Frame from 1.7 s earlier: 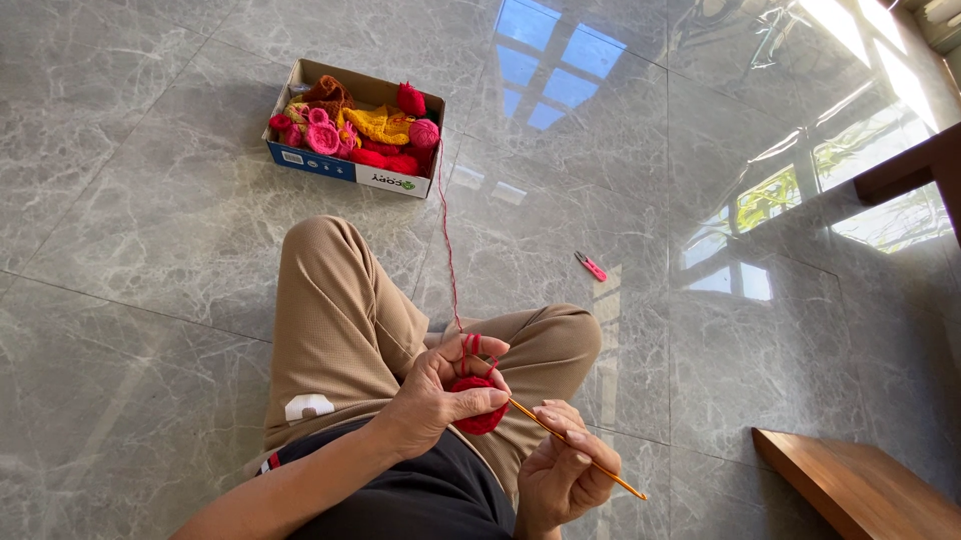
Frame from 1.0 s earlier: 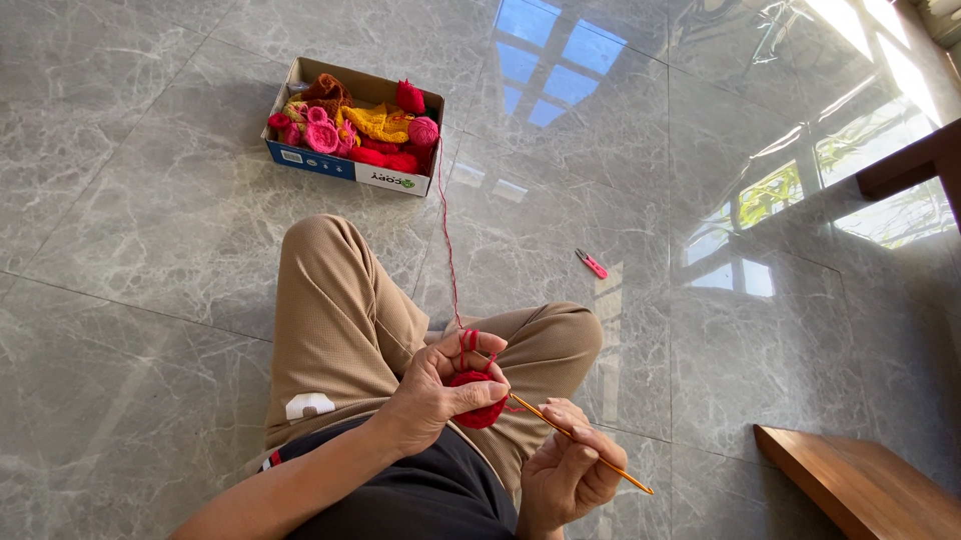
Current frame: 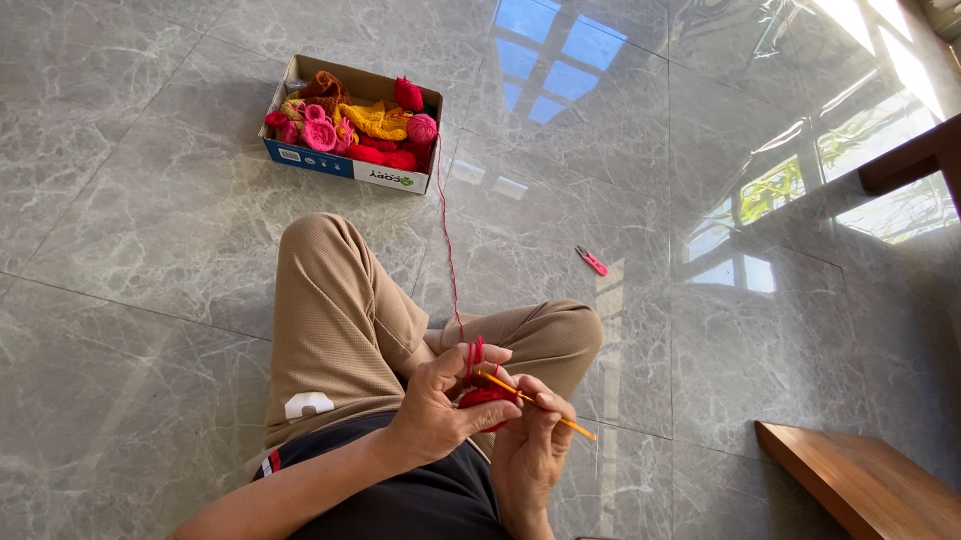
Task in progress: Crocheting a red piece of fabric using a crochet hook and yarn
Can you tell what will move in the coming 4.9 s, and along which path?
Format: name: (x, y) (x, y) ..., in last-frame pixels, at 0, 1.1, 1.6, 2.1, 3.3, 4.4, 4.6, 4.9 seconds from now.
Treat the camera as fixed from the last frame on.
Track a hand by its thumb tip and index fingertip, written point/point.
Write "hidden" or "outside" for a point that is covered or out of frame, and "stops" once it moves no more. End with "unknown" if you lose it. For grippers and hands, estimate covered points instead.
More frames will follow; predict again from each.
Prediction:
orange crochet hook: (538, 405) (546, 404) (545, 430) (566, 418) (588, 448) (539, 439) (542, 440) (533, 439)
red crocheted piece: (485, 405) (507, 419) (502, 420) (505, 426) stops
left hand: (512, 419)/(508, 360) (500, 444)/(470, 293) (503, 409)/(486, 313) (504, 433)/(496, 314) (505, 433)/(498, 405) (508, 430)/(486, 324) stops
right hand: (555, 418)/(542, 403) (571, 411)/(555, 396) (543, 425)/(542, 425) (594, 427)/(577, 412) (601, 462)/(586, 439) (536, 453)/(542, 444) (540, 449)/(543, 440) (527, 454)/(536, 449)

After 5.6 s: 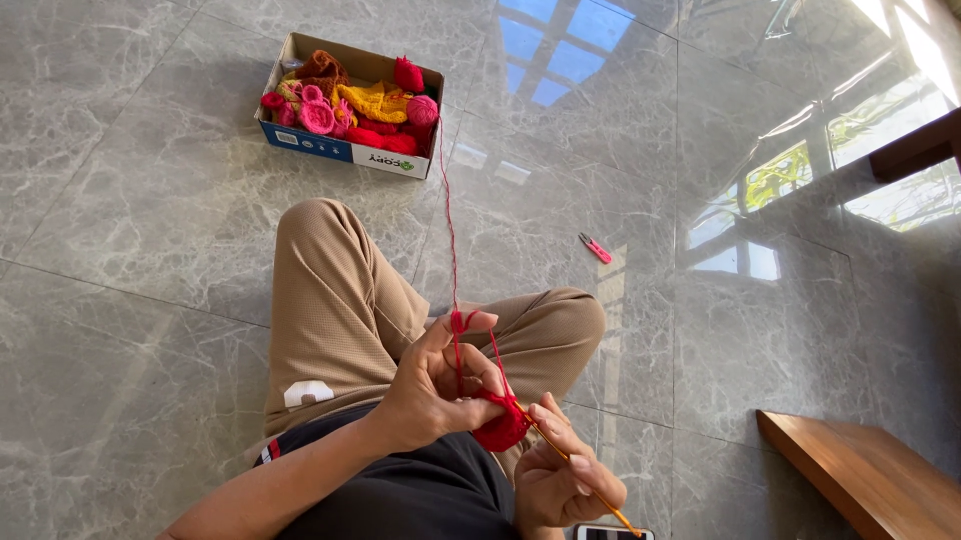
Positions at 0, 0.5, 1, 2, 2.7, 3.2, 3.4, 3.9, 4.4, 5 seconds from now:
orange crochet hook: (575, 468) (569, 425) (564, 438) (541, 426) (572, 460) (584, 454) (553, 436) (551, 437) (561, 440) (581, 458)
red crocheted piece: (500, 423) (502, 415) (493, 402) (510, 414) (492, 410) (498, 415) (516, 434) (513, 433) (503, 425) (477, 399)
left hand: (492, 413)/(492, 320) (499, 427)/(509, 360) (508, 412)/(521, 336) (519, 420)/(519, 359) (497, 410)/(507, 363) (503, 415)/(509, 331) (521, 435)/(517, 328) (522, 430)/(489, 302) (503, 422)/(507, 311) (481, 397)/(509, 328)
right hand: (585, 482)/(582, 465) (598, 441)/(581, 423) (572, 454)/(568, 441) (534, 434)/(540, 436) (578, 471)/(578, 459) (593, 461)/(588, 447) (559, 444)/(557, 436) (548, 440)/(545, 435) (574, 459)/(568, 446) (595, 476)/(588, 459)

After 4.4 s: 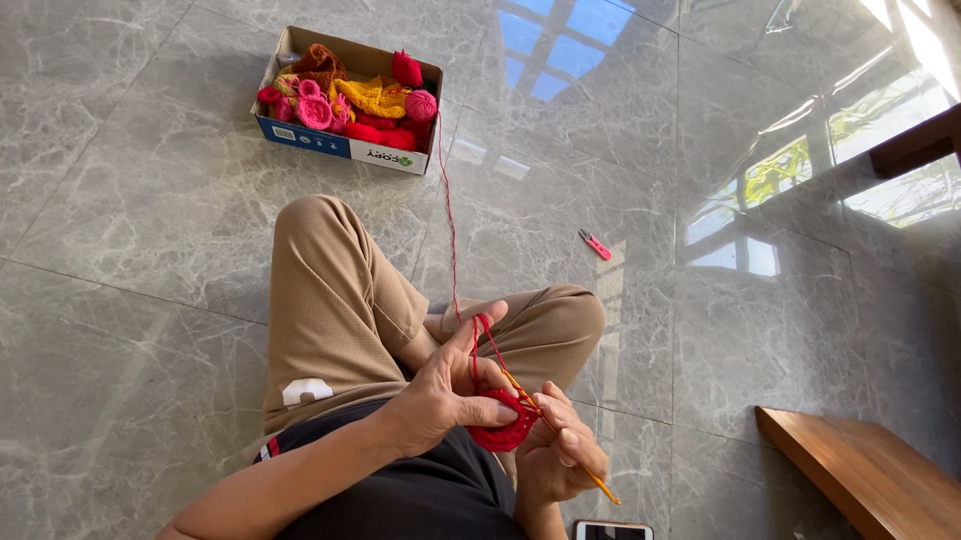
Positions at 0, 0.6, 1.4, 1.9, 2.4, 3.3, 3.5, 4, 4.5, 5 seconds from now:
orange crochet hook: (560, 435) (579, 453) (543, 409) (637, 495) (706, 519) (569, 391) (561, 391) (544, 416) (587, 411) (600, 454)
red crocheted piece: (502, 420) (476, 395) (508, 418) (604, 512) (639, 525) (542, 413) (517, 394) (505, 402) (504, 406) (500, 395)
red yarn strand: (455, 288) (453, 285) (453, 292) (455, 308) (452, 307) (427, 288) (426, 283) (434, 284) (429, 284) (446, 290)
left hand: (502, 417)/(505, 306) (479, 392)/(508, 323) (518, 428)/(519, 325) (487, 408)/(473, 403) (426, 519)/(466, 477) (464, 358)/(464, 372) (492, 426)/(495, 292) (510, 401)/(493, 301) (503, 417)/(514, 337) (503, 407)/(511, 368)
right hand: (572, 454)/(567, 441) (593, 471)/(587, 454) (542, 419)/(540, 406) (656, 508)/(666, 471) (761, 522)/(736, 510) (596, 397)/(579, 384) (584, 401)/(569, 384) (535, 410)/(534, 407) (615, 425)/(596, 406) (604, 456)/(592, 439)

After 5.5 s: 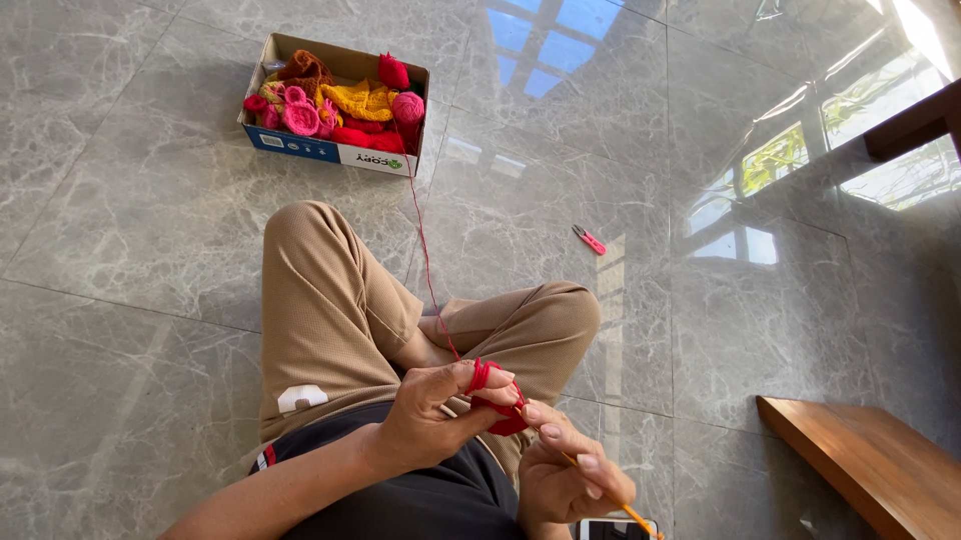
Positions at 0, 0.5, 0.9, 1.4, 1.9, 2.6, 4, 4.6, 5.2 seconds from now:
orange crochet hook: (589, 476) (524, 448) (539, 438) (579, 462) (552, 429) (562, 446) (567, 440) (563, 457) (564, 459)
red crocheted piece: (503, 415) (505, 402) (491, 411) (474, 406) (505, 420) (482, 414) (482, 416) (461, 391) (459, 393)
left hand: (502, 415)/(505, 386) (505, 404)/(486, 320) (494, 411)/(487, 302) (473, 406)/(499, 343) (508, 422)/(509, 339) (485, 410)/(500, 339) (488, 412)/(468, 287) (460, 394)/(501, 329) (456, 392)/(502, 345)
right hand: (595, 495)/(590, 465) (510, 440)/(518, 455) (539, 447)/(539, 444) (585, 476)/(583, 459) (554, 441)/(555, 433) (566, 451)/(565, 443) (576, 457)/(574, 446) (564, 467)/(566, 460) (574, 463)/(576, 461)

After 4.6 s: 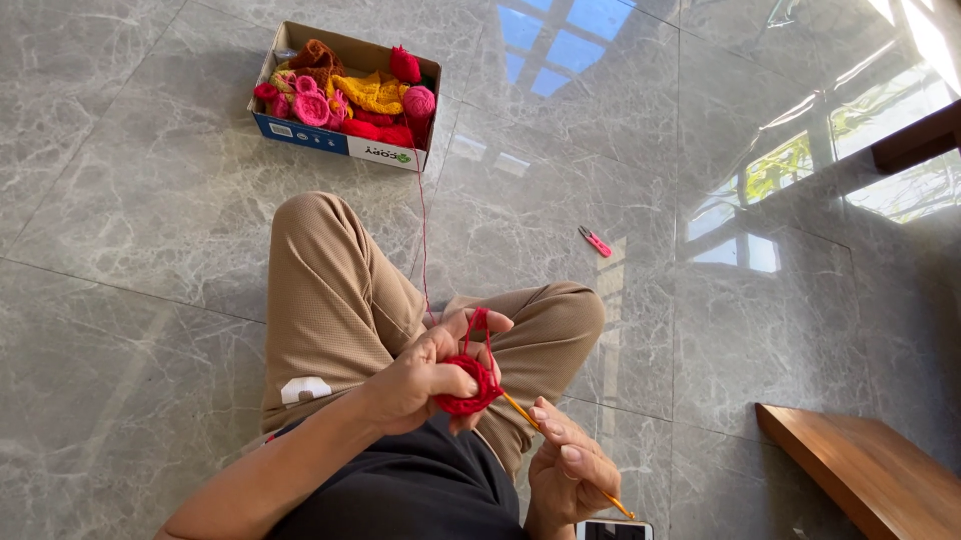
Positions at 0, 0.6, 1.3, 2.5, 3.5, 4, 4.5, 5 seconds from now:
orange crochet hook: (566, 455) (566, 456) (560, 421) (534, 434) (567, 451) stops
red crocheted piece: (467, 386) (464, 387) (502, 414) (497, 425) (467, 408) (482, 411) (482, 399) (482, 401)
red yarn strand: (425, 282) (437, 285) (443, 289) (435, 286) stops
left hand: (466, 389)/(507, 325) (461, 387)/(508, 342) (515, 417)/(508, 323) (513, 420)/(483, 298) (481, 402)/(513, 326) (498, 405)/(503, 315) (495, 392)/(508, 357) (497, 395)/(505, 371)
right hand: (567, 464)/(569, 457) (577, 460)/(579, 458) (571, 439)/(570, 426) (528, 441)/(531, 438) (577, 465)/(575, 461) (571, 456)/(573, 454) (566, 459)/(567, 457) (572, 457)/(571, 449)

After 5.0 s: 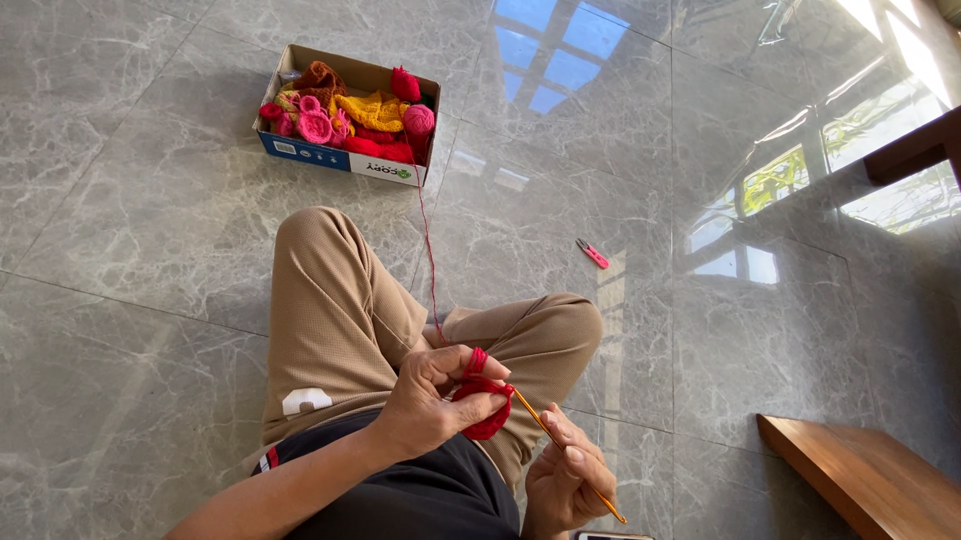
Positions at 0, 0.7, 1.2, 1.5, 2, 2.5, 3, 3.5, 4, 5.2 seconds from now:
orange crochet hook: (568, 455) (566, 430) (572, 437) (572, 437) (574, 441) (552, 419) (540, 428) (540, 429) (566, 446) (551, 415)
red crocheted piece: (482, 409) (485, 406) (488, 407) (486, 407) (487, 411) (491, 416) (497, 425) (489, 440) (476, 429) (486, 404)
left hand: (497, 403)/(505, 380) (496, 397)/(499, 376) (500, 401)/(507, 377) (499, 401)/(505, 380) (501, 402)/(507, 386) (502, 415)/(513, 359) (513, 418)/(470, 301) (504, 442)/(491, 308) (492, 427)/(504, 321) (490, 408)/(510, 350)
right hand: (573, 466)/(572, 458) (581, 448)/(578, 435) (583, 451)/(579, 439) (582, 451)/(580, 440) (584, 452)/(580, 442) (574, 437)/(570, 424) (541, 429)/(536, 426) (555, 450)/(549, 438) (579, 457)/(577, 451) (577, 428)/(560, 412)

